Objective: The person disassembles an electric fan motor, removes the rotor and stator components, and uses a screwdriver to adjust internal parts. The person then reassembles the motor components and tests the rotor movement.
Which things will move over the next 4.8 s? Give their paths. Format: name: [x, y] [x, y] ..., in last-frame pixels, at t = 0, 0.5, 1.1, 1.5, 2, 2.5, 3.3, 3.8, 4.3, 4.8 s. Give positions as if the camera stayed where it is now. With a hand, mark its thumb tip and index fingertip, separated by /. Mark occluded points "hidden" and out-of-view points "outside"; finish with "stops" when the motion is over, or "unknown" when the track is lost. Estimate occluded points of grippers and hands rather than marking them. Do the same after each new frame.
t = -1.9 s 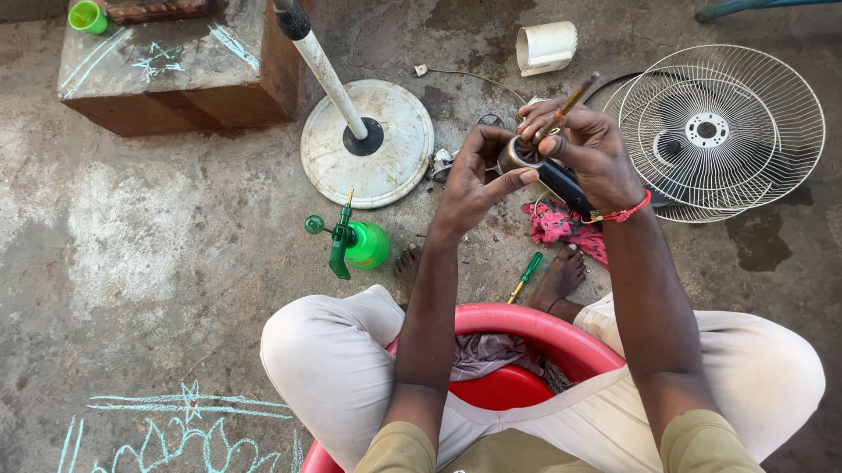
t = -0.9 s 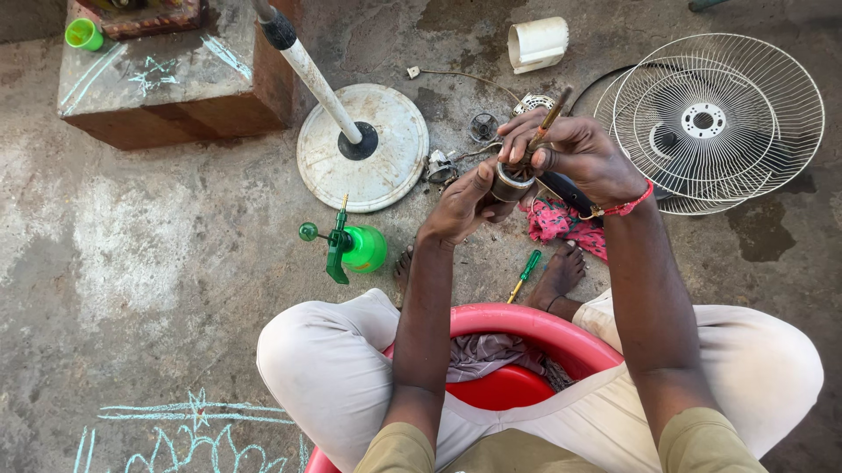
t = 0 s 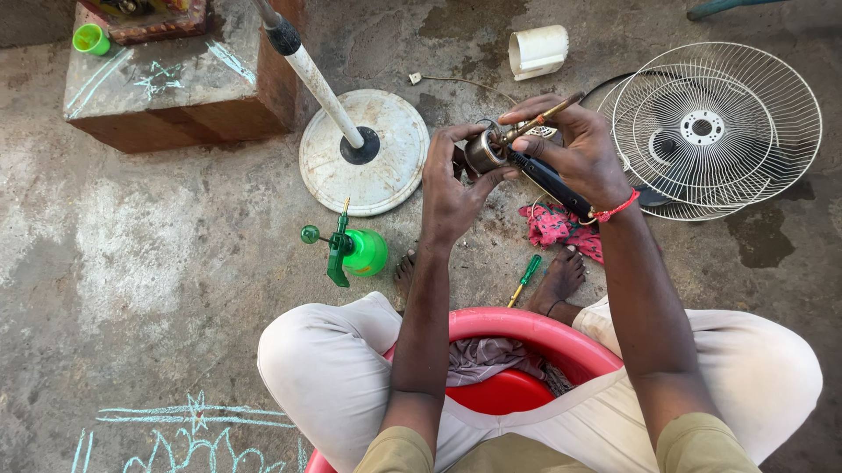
metal fan rotor with shaft: [497, 146] [508, 137] [519, 127] [515, 128] [517, 135] [495, 157] [495, 155] [495, 158] [502, 158] [477, 150]
left hand: [518, 173]/[481, 127] [502, 176]/[482, 129] [478, 164]/[472, 145] [458, 141]/[475, 160] [492, 167]/[469, 136] [521, 184]/[497, 155] [519, 173]/[494, 143] [518, 173]/[498, 150] [530, 170]/[507, 132] [495, 153]/[472, 116]
right hand: [518, 140]/[515, 118] [546, 112]/[547, 102] [574, 100]/[570, 88] [569, 99]/[569, 88] [562, 97]/[562, 76] [536, 124]/[518, 88] [523, 115]/[525, 110] [530, 118]/[528, 115] [539, 124]/[534, 120] [527, 120]/[524, 116]

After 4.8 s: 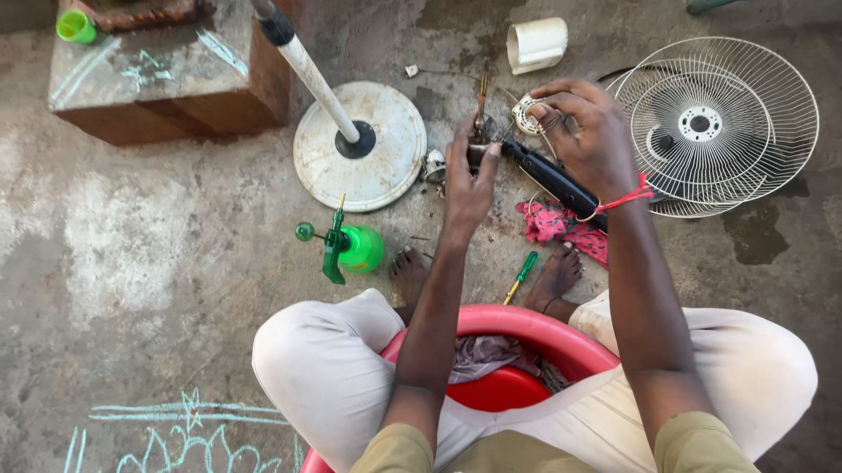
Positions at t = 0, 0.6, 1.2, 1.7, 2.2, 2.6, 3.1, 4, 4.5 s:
metal fan rotor with shaft: [479, 141] [507, 137] [498, 145] [503, 154] [501, 150] [496, 148] [498, 145] [489, 142] [491, 147]
left hand: [497, 144]/[474, 106] [522, 159]/[494, 114] [505, 161]/[487, 132] [514, 172]/[511, 148] [518, 169]/[505, 144] [511, 166]/[488, 136] [514, 161]/[491, 127] [492, 170]/[494, 130] [487, 172]/[497, 133]
right hand: [531, 109]/[528, 105] [514, 112]/[521, 103] [520, 110]/[522, 105] [542, 105]/[545, 99] [529, 111]/[526, 106] [515, 116]/[517, 109] [519, 124]/[523, 119] [531, 160]/[528, 152] [537, 154]/[533, 150]

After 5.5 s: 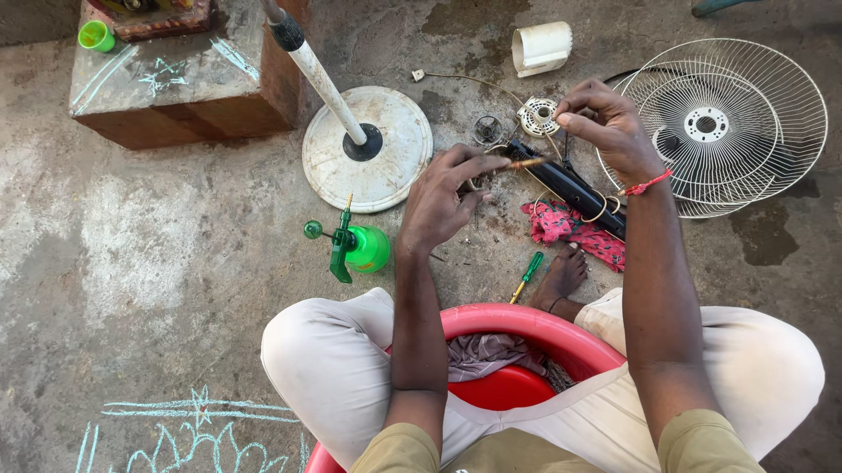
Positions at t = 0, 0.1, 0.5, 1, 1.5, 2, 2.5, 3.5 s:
metal fan rotor with shaft: [487, 172] [474, 156] [478, 166] [473, 150] [492, 183] [483, 188] [478, 186] [461, 167]
left hand: [487, 197]/[502, 160] [489, 182]/[493, 140] [473, 194]/[487, 158] [488, 172]/[480, 131] [495, 205]/[509, 168] [488, 208]/[501, 172] [489, 208]/[498, 173] [471, 183]/[473, 158]
right hand: [561, 123]/[560, 118] [557, 128]/[558, 123] [603, 92]/[602, 88] [540, 136]/[536, 133] [539, 138]/[536, 131] [551, 138]/[545, 141] [556, 130]/[549, 135] [592, 102]/[584, 106]

